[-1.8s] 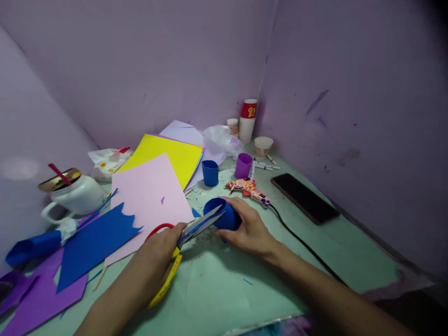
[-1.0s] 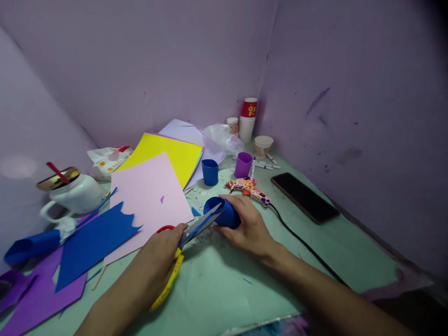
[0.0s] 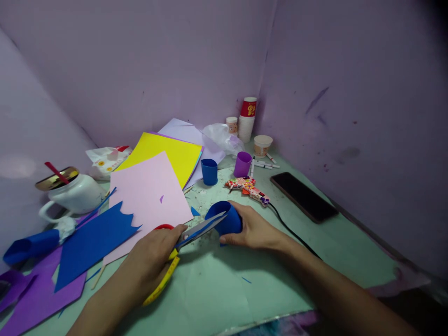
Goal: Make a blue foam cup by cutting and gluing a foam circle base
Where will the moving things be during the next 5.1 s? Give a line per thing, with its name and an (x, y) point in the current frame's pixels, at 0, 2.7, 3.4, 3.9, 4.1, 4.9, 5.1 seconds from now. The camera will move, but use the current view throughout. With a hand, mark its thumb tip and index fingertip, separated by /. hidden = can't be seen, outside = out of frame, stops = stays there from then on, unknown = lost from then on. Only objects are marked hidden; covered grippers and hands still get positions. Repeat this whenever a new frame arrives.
scissors with red and yellow handles: hidden (182, 243) (156, 231) (139, 223) stops
blue foam cup with untrimmed base: (225, 217) (221, 212) (226, 216) (226, 221) (221, 229) (225, 226) (233, 214)
thin blue foam strip: hidden (208, 231) (164, 209) stops
right hand: (221, 241)/(216, 217) (221, 223)/(219, 201) (222, 231)/(224, 191) (218, 225)/(223, 195) (219, 241)/(214, 210) (223, 242)/(217, 211) (230, 232)/(225, 201)

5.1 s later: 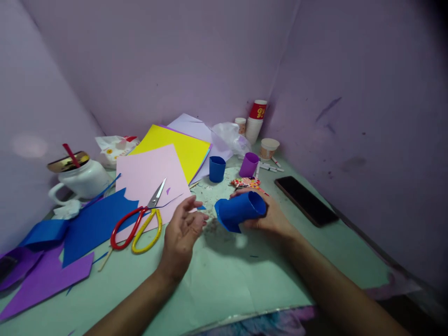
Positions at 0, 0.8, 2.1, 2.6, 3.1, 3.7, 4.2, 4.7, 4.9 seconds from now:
blue foam cup with untrimmed base: (239, 210) (223, 239) (223, 197) (223, 197) (226, 198) (208, 230) (205, 231) (206, 239) (207, 238)
blue foam cup: (217, 169) (217, 169) (216, 167) (264, 175) (259, 199) stops
left hand: (202, 212)/(196, 199) (198, 214)/(215, 214) unknown
right hand: (238, 225)/(234, 197) (214, 254)/(211, 227) (223, 174)/(202, 156) (256, 181)/(246, 160) (256, 220)/(255, 174) (254, 211)/(249, 206) (246, 222)/(236, 217) (230, 238)/(228, 245) (231, 241)/(227, 245)

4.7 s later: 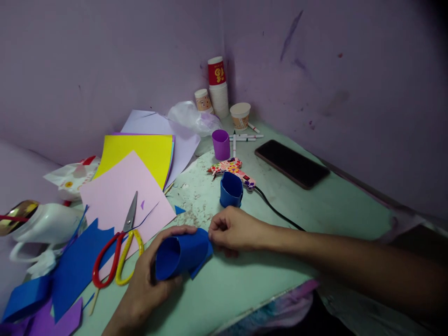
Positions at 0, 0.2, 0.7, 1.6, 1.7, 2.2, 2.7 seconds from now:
blue foam cup with untrimmed base: (182, 254) (185, 252) (188, 251) (186, 257) (186, 257) (192, 220) (181, 234)
left hand: (185, 269)/(187, 232) (189, 266)/(188, 232) (200, 256)/(197, 231) (181, 267)/(180, 220) (175, 266)/(179, 219) (154, 230)/(170, 224) (143, 232)/(173, 218)
right hand: (214, 238)/(213, 247) (216, 241)/(213, 246) (213, 238)/(212, 243) (200, 283)/(186, 223) (193, 299)/(174, 233) (179, 217)/(185, 193) (182, 240)/(176, 225)

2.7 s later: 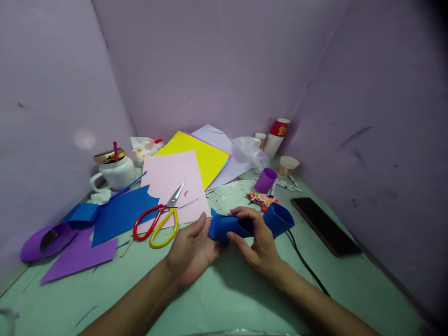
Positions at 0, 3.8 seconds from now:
scissors with red and yellow handles: (164, 211) (190, 226)
blue foam cup with untrimmed base: (230, 228) (225, 248)
left hand: (209, 210)/(233, 212) (212, 222)/(201, 214)
right hand: (231, 232)/(237, 218) (228, 238)/(220, 216)

